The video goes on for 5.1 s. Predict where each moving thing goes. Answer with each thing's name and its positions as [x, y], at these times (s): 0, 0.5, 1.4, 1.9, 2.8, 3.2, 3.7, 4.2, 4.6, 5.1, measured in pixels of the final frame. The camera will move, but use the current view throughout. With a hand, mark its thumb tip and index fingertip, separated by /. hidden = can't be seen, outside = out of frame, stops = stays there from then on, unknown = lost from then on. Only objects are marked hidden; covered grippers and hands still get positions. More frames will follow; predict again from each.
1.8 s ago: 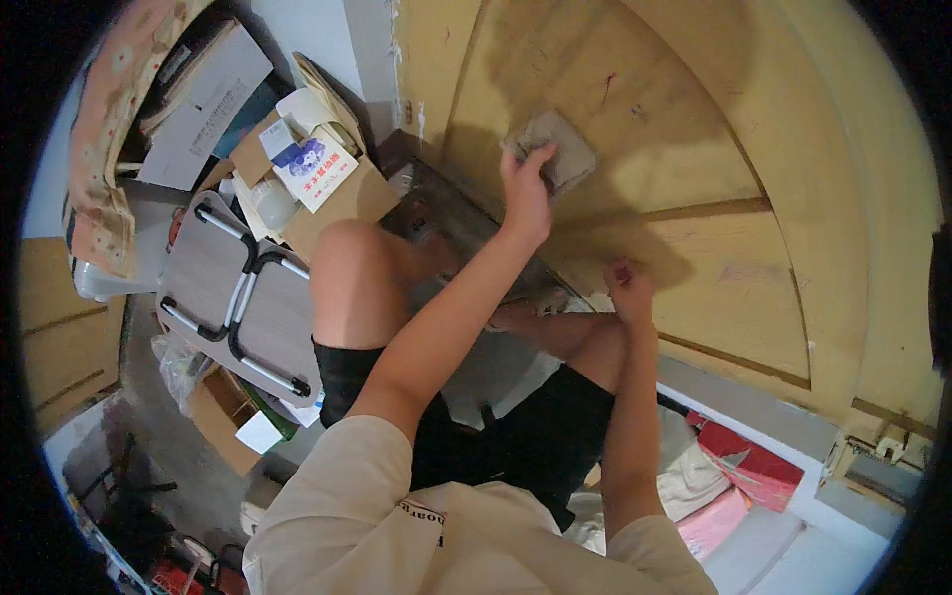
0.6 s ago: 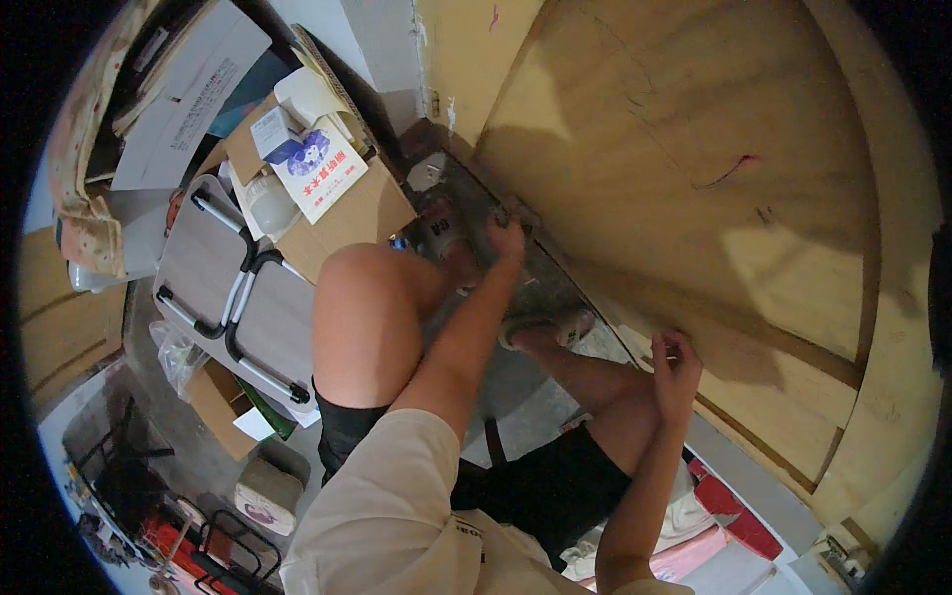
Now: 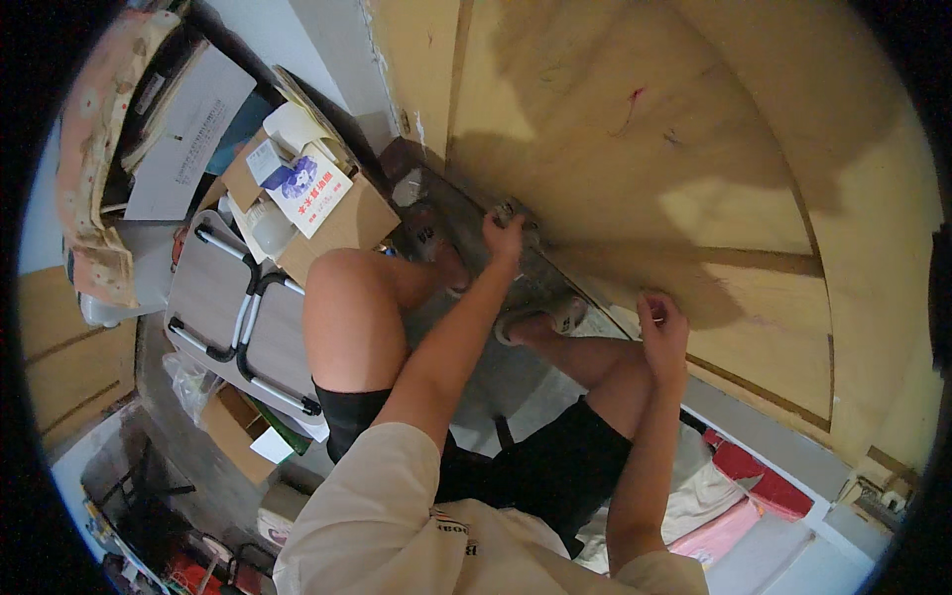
folded gray-brown cleaning cloth: [513, 219] [541, 210] [520, 216] [543, 209] [587, 182] [568, 195] [681, 167] [683, 171] [622, 185] [556, 204]
left hand: [519, 214]/[503, 213] [538, 206]/[526, 203] [516, 215]/[501, 204] [542, 200]/[519, 189] [583, 182]/[562, 147] [565, 192]/[545, 169] [687, 142]/[678, 133] [688, 161]/[681, 139] [619, 177]/[611, 155] [554, 201]/[549, 186]
right hand: [642, 302]/[644, 301] [638, 293]/[641, 293] [640, 293]/[645, 294] [636, 284]/[645, 289] [628, 284]/[634, 281] [630, 284]/[636, 281] [623, 279]/[627, 275] [625, 283]/[627, 278] [632, 286]/[630, 284] [637, 291]/[637, 287]

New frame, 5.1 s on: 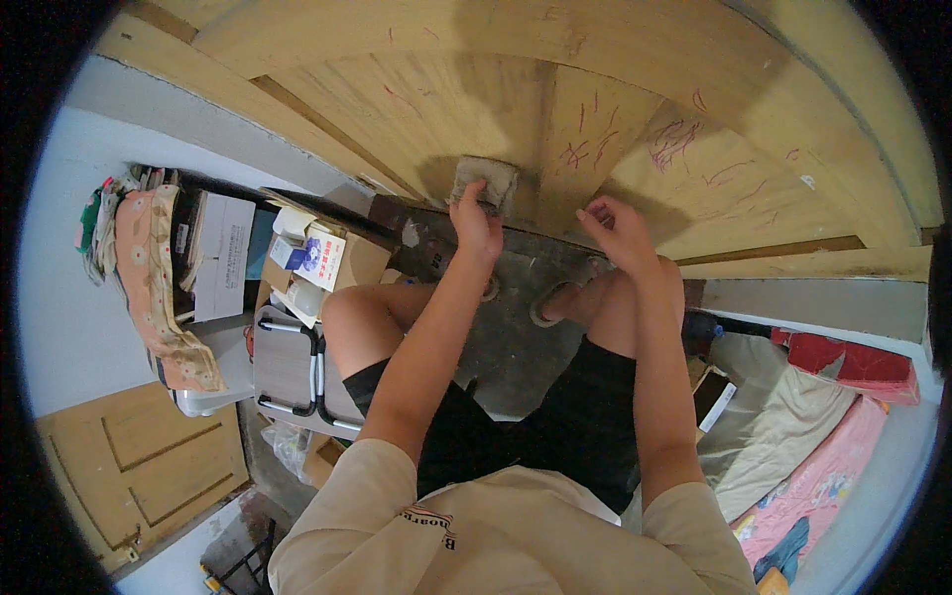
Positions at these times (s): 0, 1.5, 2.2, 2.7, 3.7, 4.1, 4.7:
folded gray-brown cleaning cloth: [486, 183] [490, 171] [503, 208] [497, 177] [518, 211] stops
left hand: [480, 181]/[477, 173] [479, 170]/[476, 160] [494, 204]/[490, 203] [487, 173]/[479, 170] [504, 209]/[505, 206] [499, 213]/[494, 213] [497, 213]/[494, 214]
right hand: [581, 214]/[588, 212] [590, 220]/[598, 218] [612, 225]/[621, 222] [603, 225]/[613, 215] [610, 230]/[618, 228] stops

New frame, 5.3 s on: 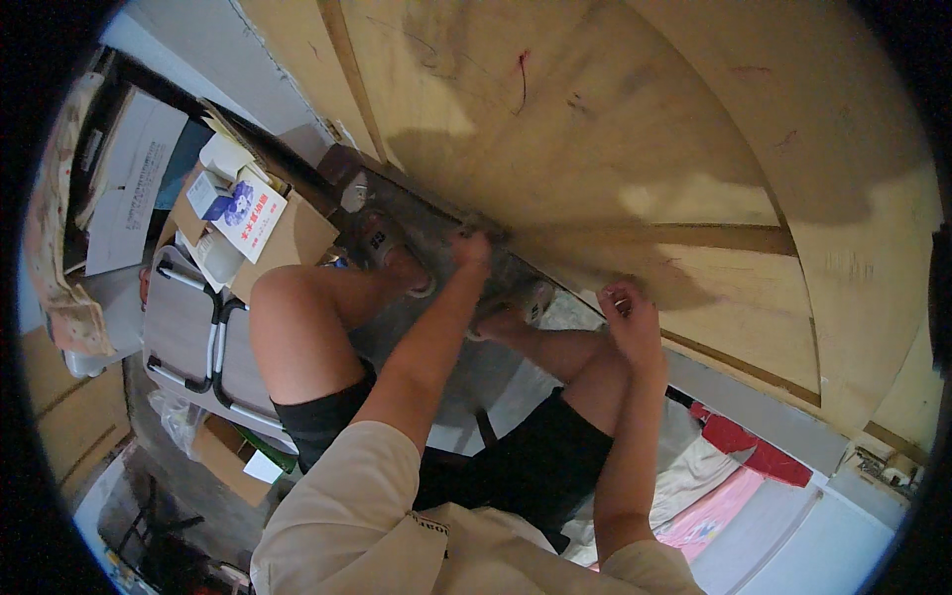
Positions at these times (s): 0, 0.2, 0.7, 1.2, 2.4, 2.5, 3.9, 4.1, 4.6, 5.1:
folded gray-brown cleaning cloth: [482, 229] [493, 230] [518, 223] [514, 220] [558, 202] [565, 200] [622, 158] [637, 146] [464, 332] [536, 370]
left hand: [484, 227]/[468, 227] [496, 227]/[478, 224] [516, 219]/[499, 209] [505, 215]/[500, 206] [551, 189]/[549, 178] [557, 188]/[555, 175] [629, 137]/[614, 119] [642, 111]/[627, 95] [447, 340]/[467, 296] [519, 375]/[544, 336]
right hand: [602, 295]/[608, 294] [602, 292]/[606, 290] [594, 282]/[600, 278] [593, 282]/[597, 275] [584, 269]/[596, 256] [584, 269]/[596, 256] [574, 279]/[575, 275] [570, 281]/[570, 277] [534, 348]/[538, 344] [569, 419]/[569, 413]

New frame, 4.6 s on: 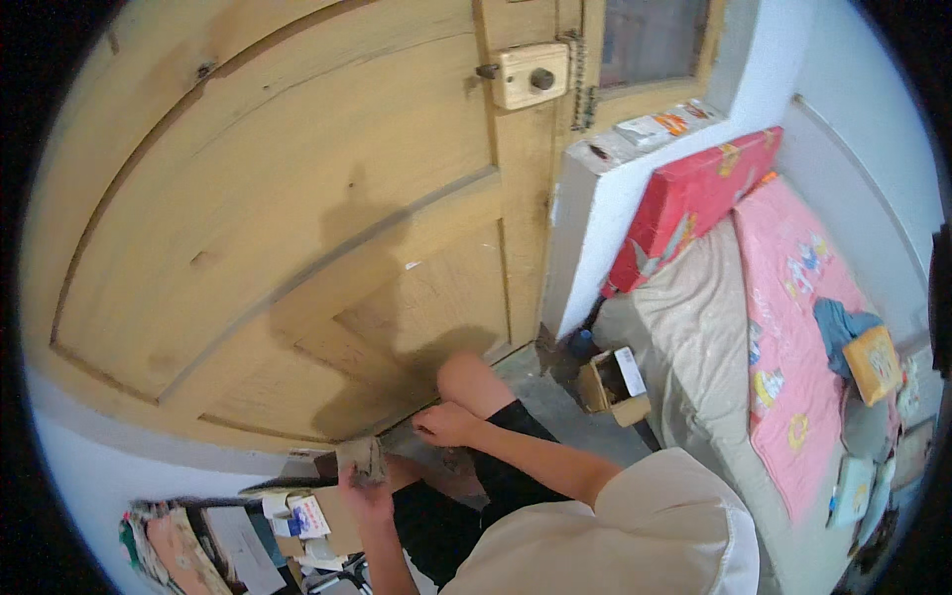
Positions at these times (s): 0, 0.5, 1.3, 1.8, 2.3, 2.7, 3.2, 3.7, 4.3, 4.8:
folded gray-brown cleaning cloth: [361, 460] [400, 441] [564, 332] [627, 327] [641, 298] [642, 293] [726, 348] [807, 384] [853, 446] [864, 470]
left hand: [350, 467]/[352, 449] [383, 451]/[390, 427] [547, 318]/[558, 321] [620, 307]/[626, 315] [642, 274]/[643, 288] [647, 271]/[654, 289] [738, 328]/[733, 344] [818, 367]/[807, 381] [863, 434]/[851, 447] [874, 461]/[863, 471]
right hand: [419, 432]/[424, 428] [467, 435]/[469, 432] [510, 415]/[515, 408] [536, 400]/[537, 403] [624, 421]/[620, 428] [664, 441]/[653, 451] [726, 472]/[709, 480] [807, 566]/[799, 573] outside outside

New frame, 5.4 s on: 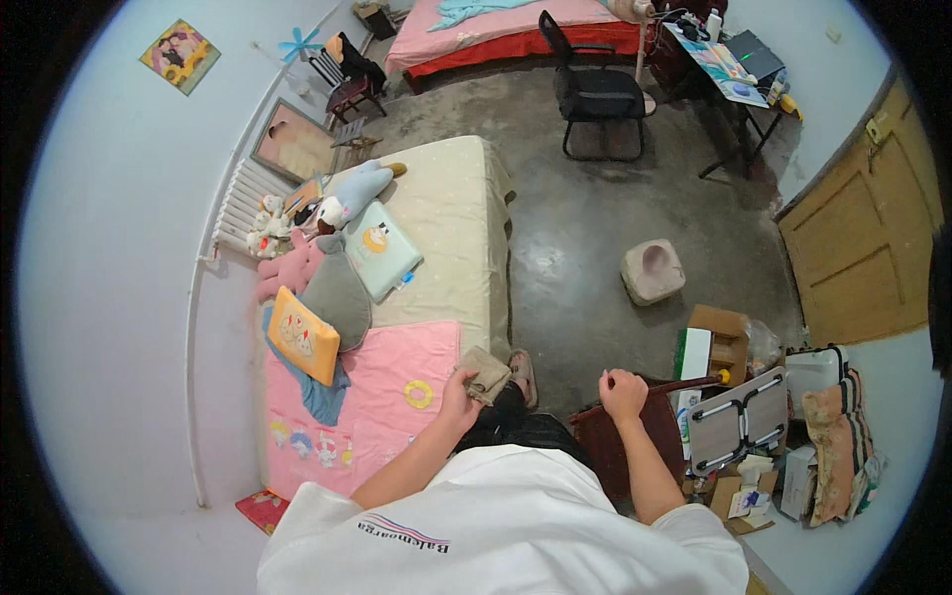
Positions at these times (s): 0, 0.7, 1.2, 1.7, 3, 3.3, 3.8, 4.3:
folded gray-brown cleaning cloth: [483, 373] [430, 355] [484, 271] [513, 217] [577, 151] [578, 140] [570, 153] [574, 145]
dark wooden slat-back chair: [632, 431] [637, 427] [643, 436] [617, 448] stops
left hand: [472, 370]/[479, 364] [427, 341]/[428, 339] [484, 261]/[483, 260] [514, 204]/[514, 208] [580, 141]/[579, 146] [580, 132]/[578, 136] [574, 146]/[572, 148] [580, 136]/[579, 142]
right hand: [606, 374]/[613, 383] [611, 388]/[615, 397] [611, 387]/[614, 394] [593, 398]/[598, 402] [630, 286]/[622, 296] [635, 267]/[627, 275] [619, 283]/[610, 290] [627, 272]/[618, 279]

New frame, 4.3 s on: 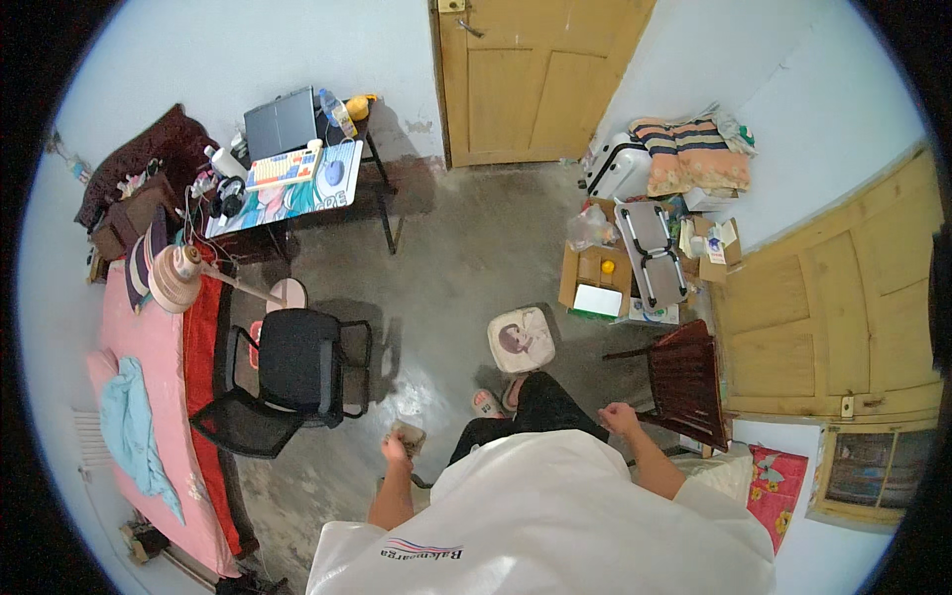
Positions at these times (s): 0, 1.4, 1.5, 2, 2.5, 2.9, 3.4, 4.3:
folded gray-brown cleaning cloth: [406, 437] [409, 319] [408, 310] [411, 229] [421, 179] [491, 94] [542, 82] [509, 61]
left hand: [396, 430]/[397, 428] [408, 303]/[407, 302] [410, 294]/[409, 295] [409, 222]/[407, 221] [426, 173]/[421, 173] [490, 102]/[483, 97] [539, 90]/[534, 79] [510, 64]/[502, 56]
right hand: [599, 411]/[604, 419] [592, 303]/[593, 310] [587, 305]/[588, 313] [541, 236]/[545, 248] [529, 204]/[534, 213] [500, 97]/[508, 96] [539, 79]/[544, 86] [519, 58]/[516, 63]

